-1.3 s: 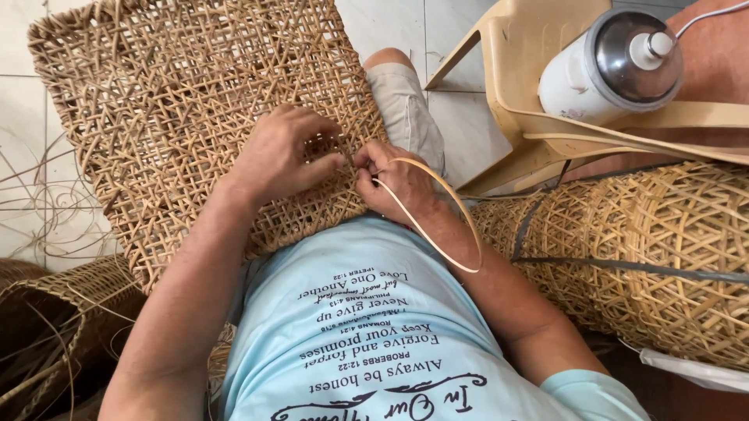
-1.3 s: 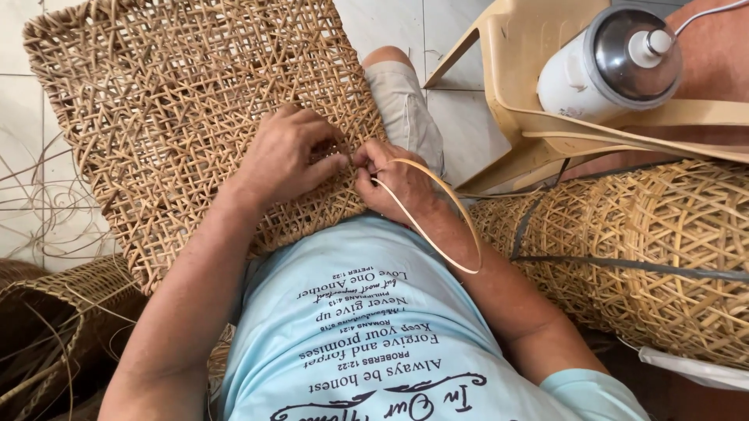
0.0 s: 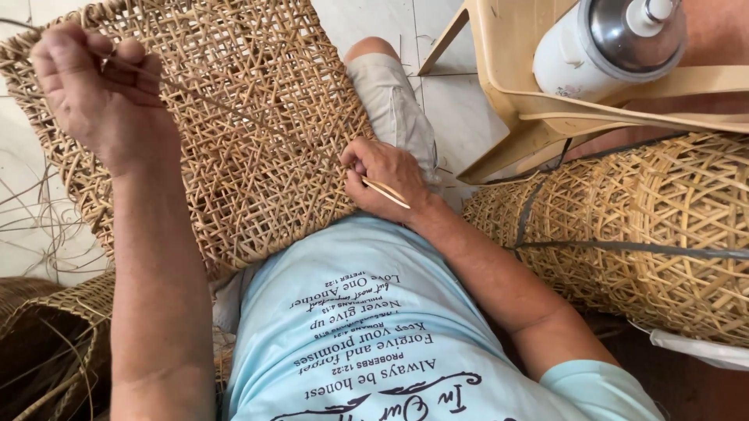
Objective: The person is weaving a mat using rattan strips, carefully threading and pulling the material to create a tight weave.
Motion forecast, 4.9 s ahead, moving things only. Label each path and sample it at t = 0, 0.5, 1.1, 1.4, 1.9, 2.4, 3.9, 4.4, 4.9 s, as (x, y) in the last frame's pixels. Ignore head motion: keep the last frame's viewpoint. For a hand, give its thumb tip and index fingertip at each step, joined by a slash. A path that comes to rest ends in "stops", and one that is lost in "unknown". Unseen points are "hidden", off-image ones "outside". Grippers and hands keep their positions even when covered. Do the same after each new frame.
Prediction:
square woven rattan mat: (193, 123) (187, 126) (202, 125) (189, 127) (195, 129) (198, 127) (205, 129) (203, 128) (187, 139)
long thin rattan strip: (240, 115) (260, 84) (240, 99) (266, 83) (234, 69) (235, 64) (236, 55) (232, 57) (229, 60)
left hand: (71, 32)/(102, 47) (269, 87)/(289, 124) (78, 24)/outside (276, 96)/(297, 110) (238, 82)/(261, 97) (239, 79)/(266, 82) (248, 72)/(270, 73) (243, 77)/(263, 82) (239, 78)/(261, 75)
right hand: (357, 171)/(351, 162) (357, 174)/(350, 162) (356, 180)/(351, 164) (362, 180)/(355, 163) (388, 170)/(395, 164) (414, 178)/(421, 178) (402, 168)/(432, 178) (402, 167)/(426, 175) (353, 153)/(355, 153)

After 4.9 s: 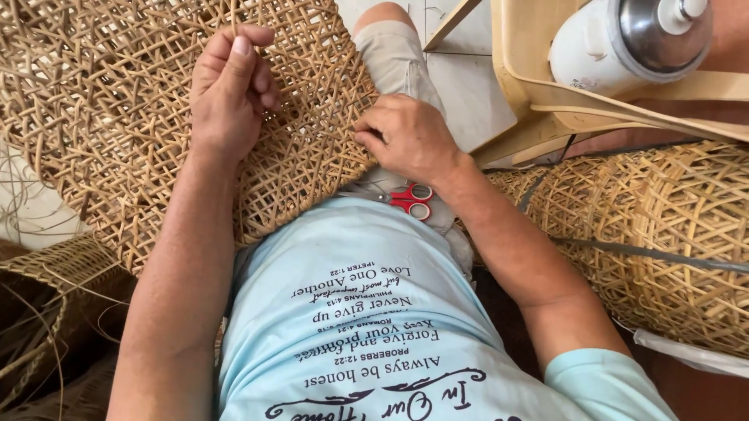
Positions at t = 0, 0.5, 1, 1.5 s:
long thin rattan strip: (234, 19) (298, 57) (305, 61) (294, 61)
left hand: (244, 40)/(268, 39) (317, 110)/(322, 102) (326, 102)/(328, 101) (319, 100)/(327, 96)
right hand: (361, 134)/(363, 134) (368, 133)/(372, 135) (366, 130)/(362, 130) (364, 107)/(366, 110)

